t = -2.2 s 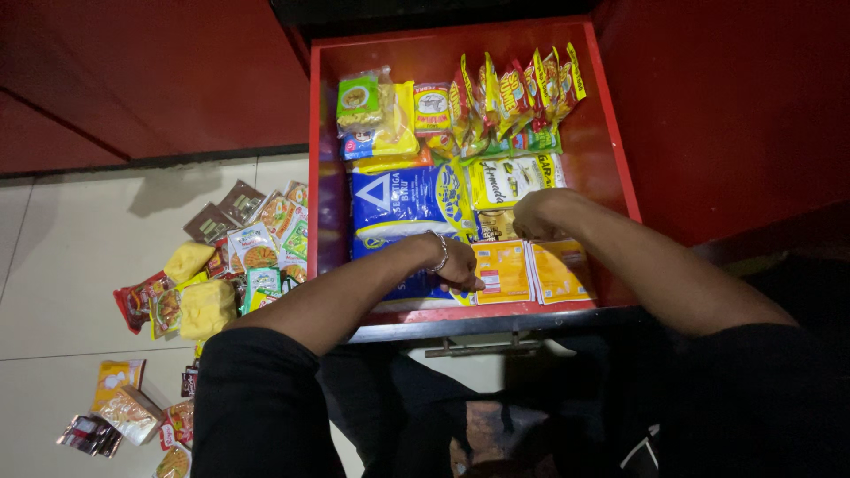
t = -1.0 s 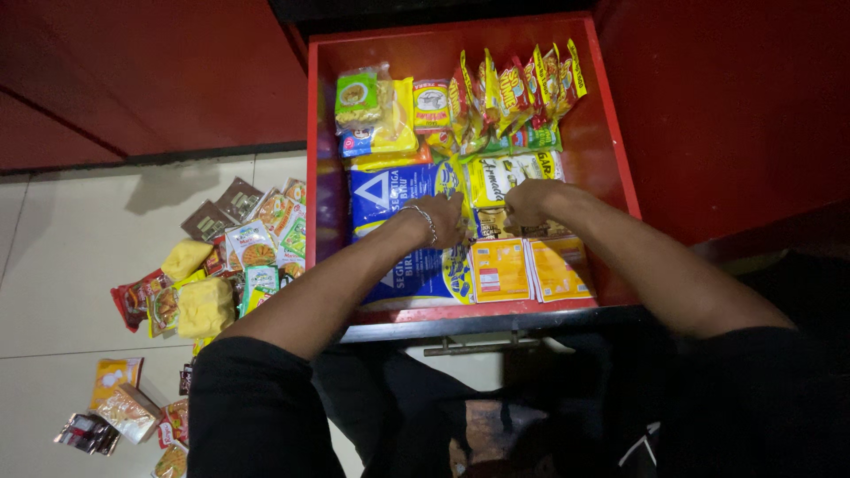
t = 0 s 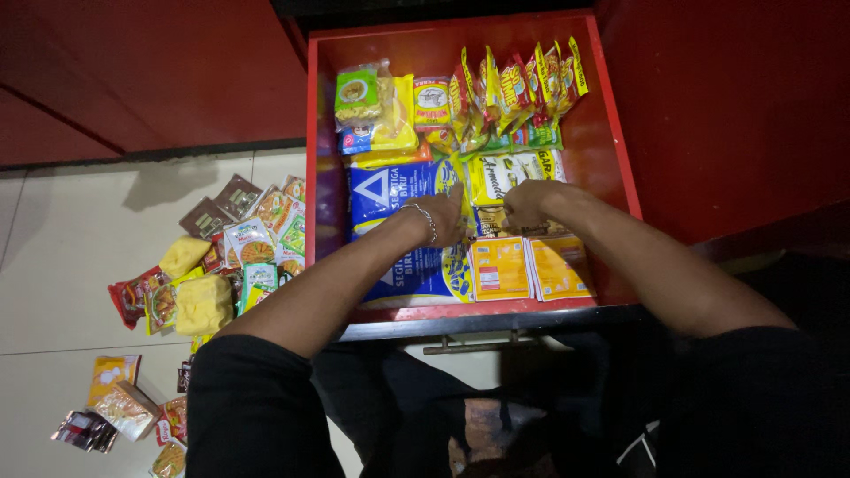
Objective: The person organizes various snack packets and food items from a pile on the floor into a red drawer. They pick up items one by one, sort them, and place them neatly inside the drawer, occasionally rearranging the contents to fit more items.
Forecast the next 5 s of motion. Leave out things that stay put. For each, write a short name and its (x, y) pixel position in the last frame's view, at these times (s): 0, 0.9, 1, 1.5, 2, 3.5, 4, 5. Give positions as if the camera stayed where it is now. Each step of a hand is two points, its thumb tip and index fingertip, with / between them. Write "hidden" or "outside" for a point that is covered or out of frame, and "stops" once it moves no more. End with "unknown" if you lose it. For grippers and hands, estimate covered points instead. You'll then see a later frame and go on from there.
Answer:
orange sachet: (112, 374) (112, 374) (112, 374) (112, 374) (112, 374) (112, 374) (112, 374) (151, 329)
left hand: (472, 236)/(456, 186) (470, 241)/(455, 188) (472, 241)/(455, 187) (472, 242)/(454, 194) (471, 219)/(457, 177) (88, 333)/(35, 316) (82, 357)/(34, 379) (163, 324)/(117, 350)
right hand: (506, 229)/(519, 223) (505, 231)/(518, 223) (505, 230)/(518, 223) (505, 230)/(518, 223) (495, 197)/(497, 187) (186, 338)/(131, 311) (210, 344)/(183, 324) (226, 314)/(213, 298)

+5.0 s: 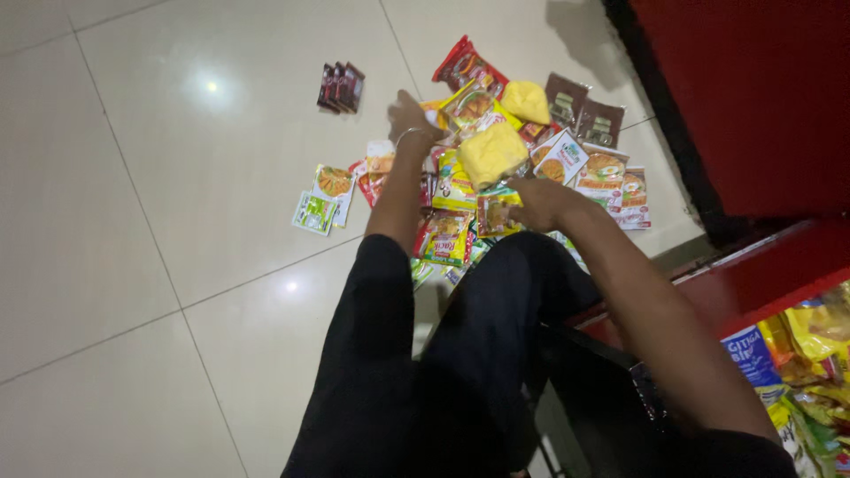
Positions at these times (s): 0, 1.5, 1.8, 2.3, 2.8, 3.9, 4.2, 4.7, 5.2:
orange sachet: (433, 114) (562, 125) (562, 121) (566, 120) (568, 121) (571, 135) (571, 134) (575, 123) (558, 140)
square pale yellow bag: (493, 154) (442, 71) (424, 94) (421, 111) stops
yellow Racik seasoning packet: (474, 112) (474, 112) (474, 112) (483, 107) (456, 78) (458, 85) stops
yellow and brown Racik packets: (499, 214) (499, 214) (499, 214) (499, 214) (499, 214) (516, 198) (515, 145) (487, 94) (486, 129)
left hand: (450, 132)/(409, 102) (461, 94)/(419, 53) (454, 98)/(436, 70) (492, 124)/(494, 100) (460, 79)/(441, 61) (497, 229)/(515, 182) (508, 159)/(492, 148) (482, 124)/(475, 112) (534, 161)/(538, 144)
right hand: (508, 214)/(512, 183) (572, 146)/(582, 131) (573, 145)/(589, 138) (575, 143)/(589, 130) (581, 143)/(593, 136) (581, 153)/(597, 142) (583, 155)/(599, 144) (587, 141)/(600, 131) (575, 161)/(583, 156)

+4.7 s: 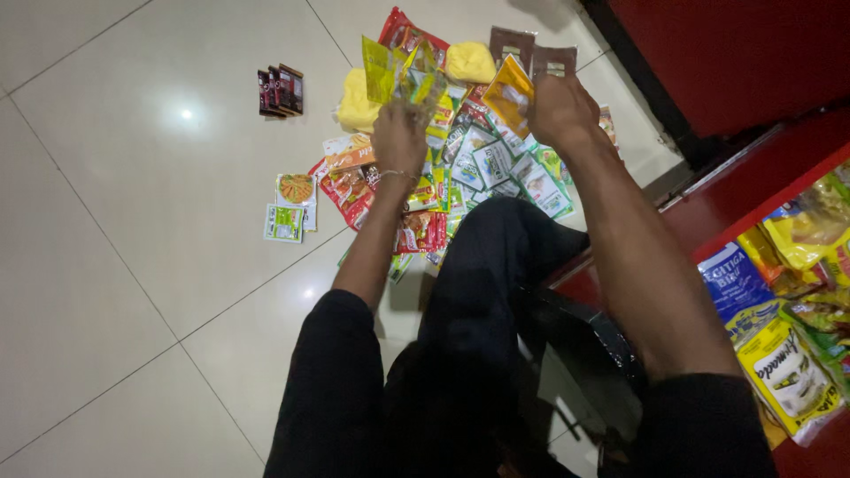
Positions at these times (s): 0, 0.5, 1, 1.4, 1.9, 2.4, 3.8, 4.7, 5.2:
orange sachet: (510, 96) (498, 119) (644, 165) (541, 173) (661, 193) outside (748, 457) (718, 455) (723, 461)
yellow and brown Racik packets: (417, 85) (421, 122) stops
left hand: (420, 115)/(410, 105) (476, 144)/(477, 126) (417, 88)/(416, 90) (375, 128)/(375, 124) (601, 211)/(619, 198) outside (747, 423)/(768, 403) (728, 427)/(735, 406) (696, 467)/(673, 440)
right hand: (524, 112)/(536, 98) (513, 137)/(521, 130) (650, 189)/(659, 177) (557, 188)/(579, 178) (676, 227)/(665, 204) outside (778, 476)/(768, 450) outside outside/(760, 466)

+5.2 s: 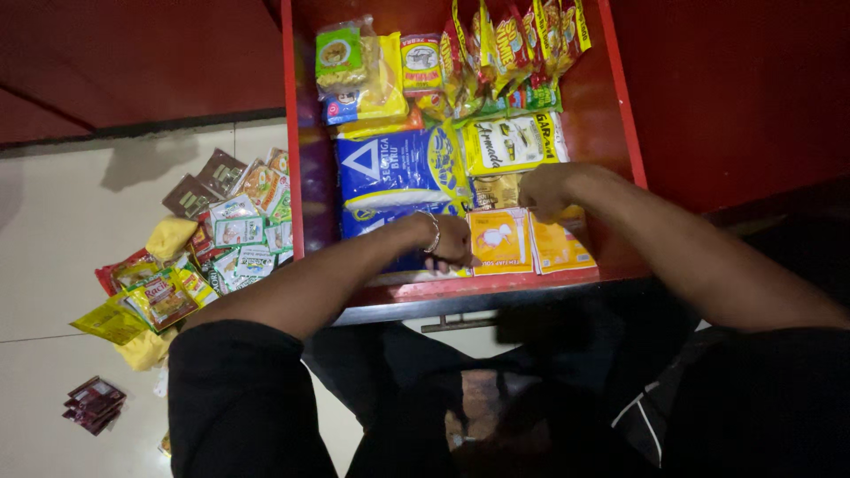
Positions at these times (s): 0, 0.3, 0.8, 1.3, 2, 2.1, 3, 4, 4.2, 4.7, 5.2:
left hand: (479, 267)/(454, 270) (474, 277)/(455, 278) (473, 276)/(458, 275) (459, 258)/(463, 246) (465, 247)/(460, 243) (466, 245)/(462, 243) (465, 245)/(461, 241) (468, 244)/(466, 238) (468, 244)/(466, 238) (469, 244)/(464, 237) (457, 181)/(451, 155)
right hand: (546, 216)/(536, 214) (548, 217)/(539, 213) (494, 216)/(504, 215) (492, 221)/(506, 217) (492, 221)/(497, 212) (493, 221)/(499, 213) (492, 221)/(497, 211) (492, 221)/(495, 207) (492, 220)/(495, 205) (495, 219)/(496, 205) (480, 204)/(472, 166)

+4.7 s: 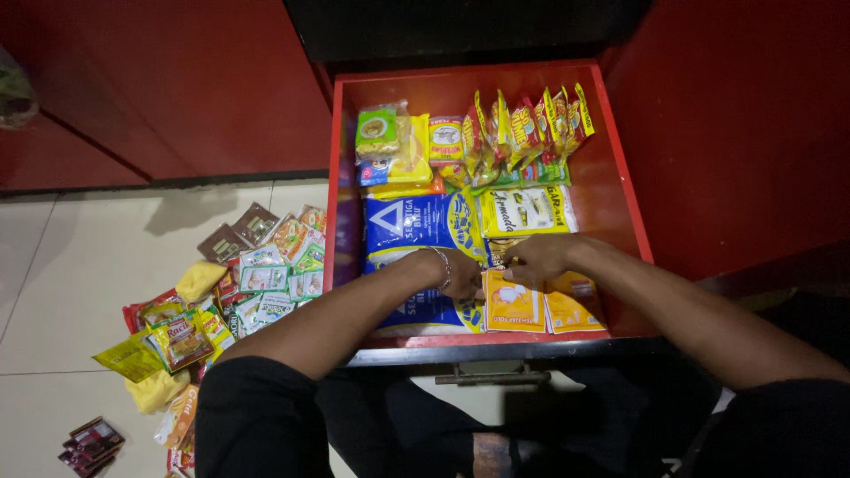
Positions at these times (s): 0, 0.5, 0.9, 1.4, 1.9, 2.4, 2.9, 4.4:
dark brown sachet strip: (239, 234) (239, 234) (239, 234) (239, 234) (239, 234) (239, 234) (239, 234) (168, 250)
left hand: (481, 299)/(476, 292) (473, 239)/(468, 215) (397, 279)/(362, 208) (274, 340)/(207, 288) (194, 349)/(158, 335) (238, 388)/(229, 390) (239, 308)/(235, 295) (248, 224)/(233, 222)
right hand: (507, 277)/(508, 263) (494, 261)/(487, 226) (427, 282)/(406, 230) (281, 340)/(244, 292) (269, 326)/(249, 290) (263, 339)/(255, 311) (272, 335)/(264, 310) (229, 271)/(220, 249)

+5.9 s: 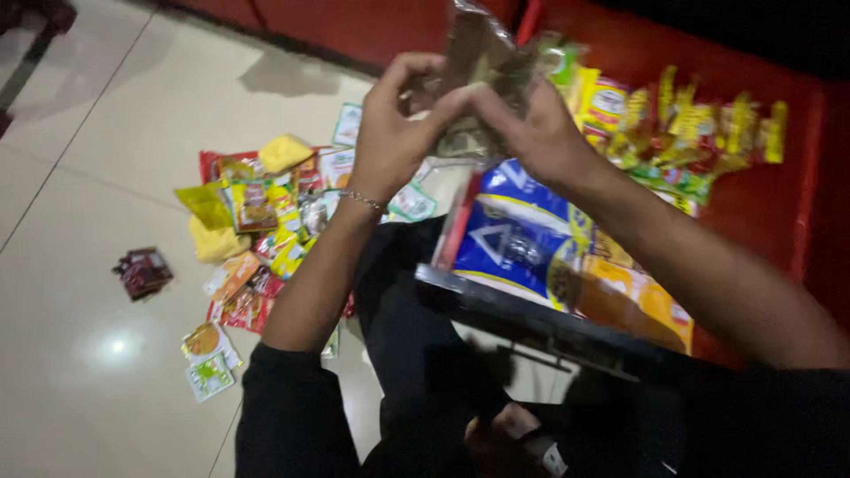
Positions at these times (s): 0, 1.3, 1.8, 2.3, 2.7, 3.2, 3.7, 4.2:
dark brown sachet strip: (481, 86) (748, 177) (725, 202) (756, 183) (752, 187) (741, 205) (783, 198) (821, 182)
left hand: (466, 100)/(449, 68) (645, 175)/(643, 149) (632, 216)/(635, 187) (641, 214)/(634, 201) (638, 222)/(635, 211) (642, 180)/(648, 205) (608, 150)/(648, 162) (599, 141)/(640, 164)
right hand: (477, 89)/(468, 79) (659, 177)/(644, 173) (661, 188)/(649, 181) (677, 186)/(665, 178) (687, 181)/(671, 184) (678, 185)/(653, 193) (586, 248)/(635, 169) (572, 269)/(593, 208)

